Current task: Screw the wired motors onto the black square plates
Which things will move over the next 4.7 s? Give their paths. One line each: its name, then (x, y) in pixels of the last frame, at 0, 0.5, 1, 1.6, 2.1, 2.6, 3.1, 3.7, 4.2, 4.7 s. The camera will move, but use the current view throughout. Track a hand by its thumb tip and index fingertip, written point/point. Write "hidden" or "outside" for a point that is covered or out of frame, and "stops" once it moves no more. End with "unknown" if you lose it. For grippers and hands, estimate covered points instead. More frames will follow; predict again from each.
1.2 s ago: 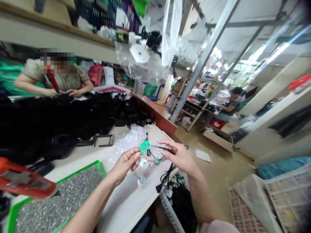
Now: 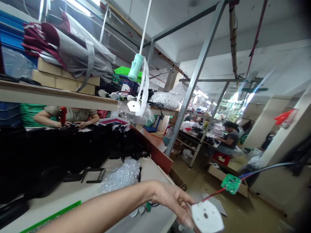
wired motor with white disc, green board and black cord: (227, 189) (220, 144) (149, 72) hidden hidden hidden hidden hidden hidden hidden
wired motor with white disc, green board and black cord: (144, 208) (144, 208) (144, 208) (144, 208) (144, 208) (144, 208) (145, 219) (148, 211) (158, 220) (124, 223)
left hand: outside/(201, 225) (197, 139)/(193, 155) unknown

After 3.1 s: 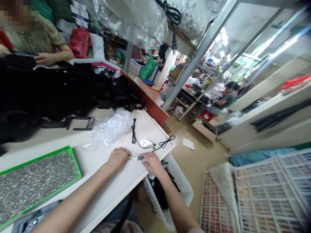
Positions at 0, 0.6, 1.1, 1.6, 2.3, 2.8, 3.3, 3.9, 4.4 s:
wired motor with white disc, green board and black cord: (136, 157) (139, 156) (147, 158) (115, 165) (93, 179) (61, 220) (47, 231) (50, 228) (51, 228)
black square plate: (30, 219) (30, 219) (30, 219) (30, 219) (30, 219) outside (45, 231) (42, 231) (42, 232)
left hand: (128, 157)/(130, 156) (131, 163)/(133, 170) (139, 165)/(140, 170) (112, 171)/(109, 185) (87, 182)/(91, 189) outside outside/(40, 220) outside/(43, 217) outside/(44, 218)
right hand: (143, 160)/(140, 156) (152, 148)/(147, 144) (175, 140)/(173, 140) (168, 139)/(164, 136) (97, 191)/(101, 156) (73, 218)/(65, 220) (62, 228)/(55, 231) (65, 229)/(54, 230) (65, 232)/(55, 231)

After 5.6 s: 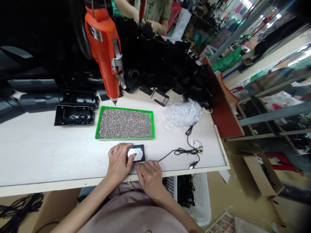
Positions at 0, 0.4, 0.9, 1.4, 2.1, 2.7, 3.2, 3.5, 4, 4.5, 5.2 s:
wired motor with white disc, green board and black cord: (136, 154) (138, 157) (138, 158) (138, 156) (131, 156) (132, 156) (132, 156) (132, 156) (132, 156) (128, 157) (130, 155)
black square plate: (136, 153) (136, 154) (135, 154) (136, 155) (130, 154) (131, 156) (131, 156) (131, 156) (131, 156) (125, 157) (128, 154)
orange electric screwdriver: (105, 53) (105, 53) (105, 53) (105, 53) (105, 53) (105, 53) (143, 101) (173, 112) (167, 129) (168, 136) (171, 141)
left hand: (134, 153)/(132, 146) (134, 153)/(132, 145) (134, 154)/(133, 145) (131, 154)/(133, 143) (127, 157)/(130, 143) (117, 153)/(118, 144) (123, 123)/(124, 124) (125, 124)/(124, 125) (121, 149)/(120, 151) (122, 149)/(121, 143) (121, 122)/(123, 121)
right hand: (139, 167)/(138, 170) (160, 169)/(157, 167) (141, 171)/(146, 162) (145, 157)/(140, 150) (136, 157)/(132, 152) (144, 148)/(135, 141) (119, 130)/(110, 106) (141, 127)/(138, 103) (144, 140)/(130, 118) (147, 151)/(134, 128) (156, 150)/(151, 132)

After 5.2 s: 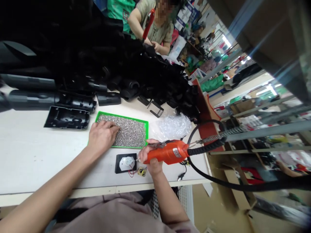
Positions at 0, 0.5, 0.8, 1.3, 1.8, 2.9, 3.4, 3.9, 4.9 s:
wired motor with white disc, green board and black cord: (127, 164) (131, 166) (130, 167) (129, 167) (130, 167) (129, 164) (127, 164) (127, 167) (119, 169)
black square plate: (126, 163) (130, 164) (129, 163) (128, 165) (128, 165) (127, 163) (125, 162) (126, 166) (117, 166)
orange electric screwdriver: (165, 153) (155, 153) (162, 155) (176, 159) (179, 160) hidden hidden (175, 155) (164, 156)
left hand: (118, 129)/(119, 128) (129, 159)/(131, 159) (127, 158)/(130, 159) (129, 162)/(129, 166) (131, 164)/(130, 167) (126, 162)/(128, 161) (123, 163)/(128, 161) (124, 164)/(126, 165) (112, 161)/(109, 179)
right hand: (153, 161)/(149, 143) (134, 161)/(134, 153) unknown

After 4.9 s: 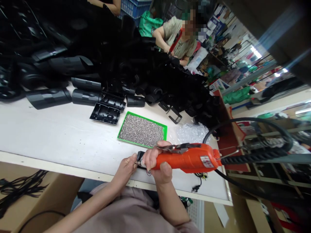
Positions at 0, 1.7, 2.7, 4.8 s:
orange electric screwdriver: (186, 159) (165, 152) (191, 169) (172, 148)
left hand: (138, 153)/(132, 170) (141, 171)/(145, 171) (139, 157)/(138, 169) (139, 168)/(144, 168)
right hand: (163, 164)/(159, 147) (152, 156)/(149, 144) (165, 173)/(163, 154) (158, 156)/(154, 145)

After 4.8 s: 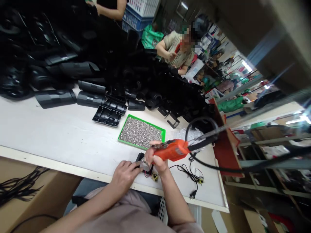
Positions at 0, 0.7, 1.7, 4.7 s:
wired motor with white disc, green board and black cord: (146, 166) (154, 170) (145, 163) hidden
orange electric screwdriver: (170, 151) (186, 161) (135, 79) (135, 79)
left hand: (138, 170)/(142, 169) (155, 170)/(157, 173) (142, 171)/(145, 155) unknown
right hand: (158, 155)/(154, 146) (175, 168)/(168, 154) (146, 164)/(146, 161) (186, 135)/(185, 132)

